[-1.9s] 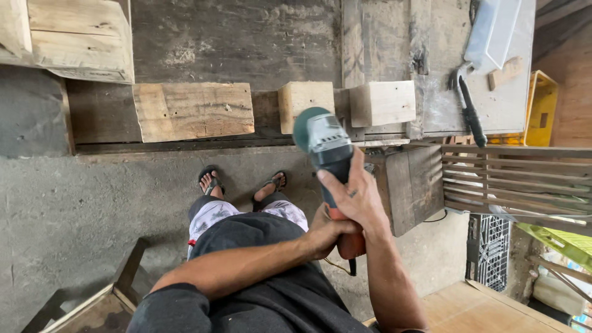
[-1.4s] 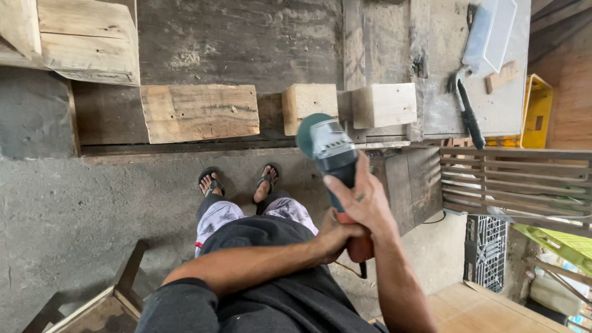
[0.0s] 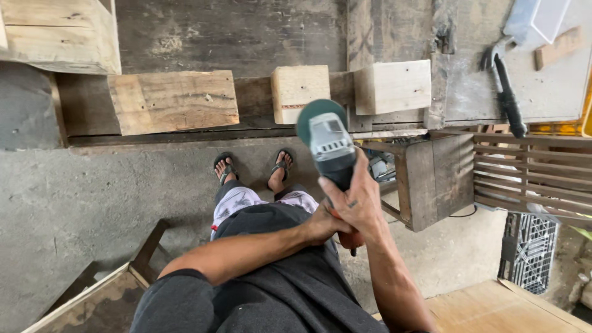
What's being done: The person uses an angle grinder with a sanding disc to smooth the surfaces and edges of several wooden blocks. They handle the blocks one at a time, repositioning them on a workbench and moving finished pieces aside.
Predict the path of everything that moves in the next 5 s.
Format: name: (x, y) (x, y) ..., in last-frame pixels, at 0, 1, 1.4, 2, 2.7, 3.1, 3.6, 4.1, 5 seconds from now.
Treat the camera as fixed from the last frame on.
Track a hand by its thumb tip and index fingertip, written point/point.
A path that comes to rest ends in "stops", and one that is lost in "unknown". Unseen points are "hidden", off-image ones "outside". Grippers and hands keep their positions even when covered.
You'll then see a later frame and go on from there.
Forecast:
red and black angle grinder: (337, 172) (338, 140) (340, 143) (361, 144) (352, 132) (348, 124) (345, 121) (334, 127) (354, 82)
left hand: (354, 229)/(359, 207) (377, 187)/(375, 161) (372, 195)/(371, 170) (383, 198)/(386, 181) (373, 184)/(372, 162) (372, 176)/(375, 157) (370, 174)/(372, 151) (366, 177)/(368, 157) (400, 90)/(393, 86)
right hand: (323, 180)/(357, 147) (329, 150)/(351, 102) (330, 149)/(354, 107) (346, 143)/(381, 118) (338, 127)/(371, 96) (333, 118)/(367, 87) (331, 122)/(360, 96) (318, 131)/(343, 93) (333, 62)/(345, 50)

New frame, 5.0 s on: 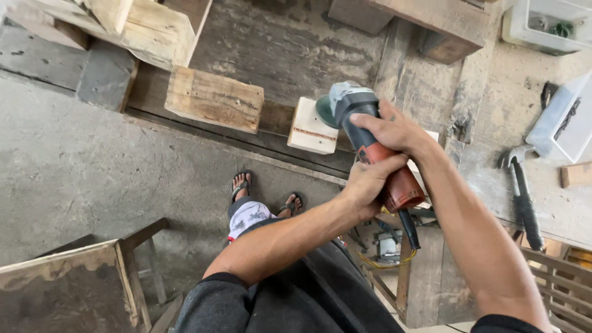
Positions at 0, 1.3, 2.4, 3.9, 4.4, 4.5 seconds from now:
red and black angle grinder: (367, 139) (357, 203) (297, 203) (265, 164) (313, 190) (316, 199)
left hand: (404, 154)/(400, 151) (385, 248)/(370, 225) (297, 269)/(312, 237) (267, 220)/(281, 197) (270, 243)/(289, 207) (256, 221)/(288, 182)
right hand: (353, 118)/(369, 114) (355, 200)/(364, 173) (274, 208)/(317, 174) (241, 167)/(288, 134) (293, 194)/(312, 180) (305, 205)/(325, 187)

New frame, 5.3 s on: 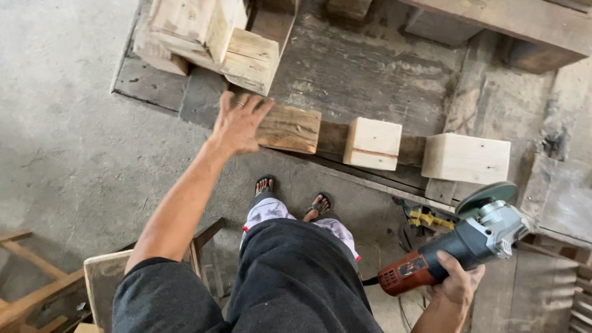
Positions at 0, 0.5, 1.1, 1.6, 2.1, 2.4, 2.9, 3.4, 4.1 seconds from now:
red and black angle grinder: (449, 250) (392, 218) (329, 169) (313, 162) (303, 151) (311, 158) (307, 150) (326, 160) (353, 168)
long wooden block fixed to a plank: (282, 128) (280, 114) stops
left hand: (263, 147)/(274, 99) (263, 146)/(264, 122) (330, 231)/(340, 210) (319, 220)/(330, 199) (308, 207)/(320, 188) (316, 214)/(326, 195) (313, 204)/(322, 186) (327, 213)/(338, 197) (354, 226)/(365, 205)
right hand: (443, 254)/(454, 236) (380, 224)/(397, 200) (307, 169)/(339, 160) (289, 155)/(335, 145) (282, 140)/(325, 128) (289, 145)/(335, 136) (285, 135)/(326, 129) (309, 143)/(349, 144) (340, 153)/(384, 146)

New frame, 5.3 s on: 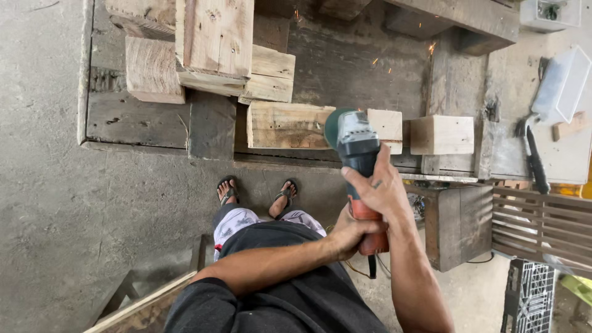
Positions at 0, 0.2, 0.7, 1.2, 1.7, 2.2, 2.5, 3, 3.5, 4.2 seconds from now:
red and black angle grinder: (362, 172) (361, 176) (353, 171) (365, 181) (359, 189) (365, 201) (360, 193) (357, 191) (361, 173) (321, 171)
left hand: (381, 229)/(380, 205) (382, 227)/(382, 205) (380, 222)/(379, 198) (387, 232)/(384, 209) (383, 240)/(379, 217) (388, 255)/(377, 223) (373, 247)/(366, 218) (374, 245)/(371, 218) (380, 227)/(379, 205) (350, 224)/(348, 199)
right hand: (347, 173)/(376, 147) (345, 174)/(376, 146) (340, 174)/(372, 139) (349, 181)/(377, 156) (347, 185)/(373, 160) (355, 196)/(380, 175) (347, 185)/(375, 168) (341, 186)/(370, 166) (341, 163)/(377, 144) (303, 176)/(334, 143)

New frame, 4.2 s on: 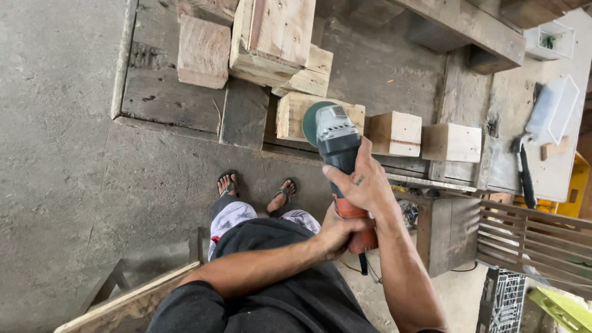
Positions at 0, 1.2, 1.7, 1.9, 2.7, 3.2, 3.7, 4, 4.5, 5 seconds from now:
red and black angle grinder: (343, 168) (355, 178) (356, 162) (328, 162) (389, 172) (374, 157) (379, 150) (374, 144) (343, 138) (392, 161)
left hand: (369, 221)/(365, 197) (376, 232)/(374, 208) (376, 211)/(373, 189) (358, 216)/(357, 193) (400, 223)/(400, 203) (394, 205)/(394, 189) (404, 196)/(403, 175) (409, 182)/(404, 165) (385, 163)/(379, 146) (420, 200)/(413, 182)
right hand: (328, 171)/(357, 142) (340, 175)/(370, 152) (337, 152)/(370, 132) (313, 167)/(342, 134) (377, 163)/(409, 156) (359, 154)/(392, 131) (367, 153)/(393, 122) (362, 150)/(383, 113) (332, 147)/(343, 108) (381, 163)/(401, 133)

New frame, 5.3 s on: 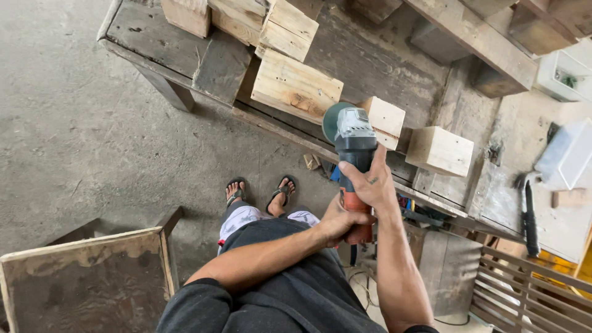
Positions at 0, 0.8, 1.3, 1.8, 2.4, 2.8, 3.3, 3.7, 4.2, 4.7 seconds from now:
red and black angle grinder: (356, 168) (348, 179) (333, 159) (335, 161) (258, 169) (368, 182) (452, 246) (461, 258) (484, 268) (501, 232)
left hand: (371, 218)/(365, 197) (357, 232)/(356, 209) (345, 212)/(343, 188) (349, 211)/(347, 189) (296, 220)/(284, 197) (355, 245)/(354, 232) (417, 289)/(409, 280) (424, 293)/(409, 288) (435, 292)/(433, 294) (457, 257)/(445, 249)
right hand: (343, 164)/(374, 140) (336, 174)/(365, 157) (319, 153)/(351, 137) (319, 150)/(351, 130) (246, 199)/(267, 154) (360, 201)/(368, 169) (445, 253)/(454, 236) (455, 262)/(463, 248) (489, 276)/(485, 254) (510, 243)/(502, 218)

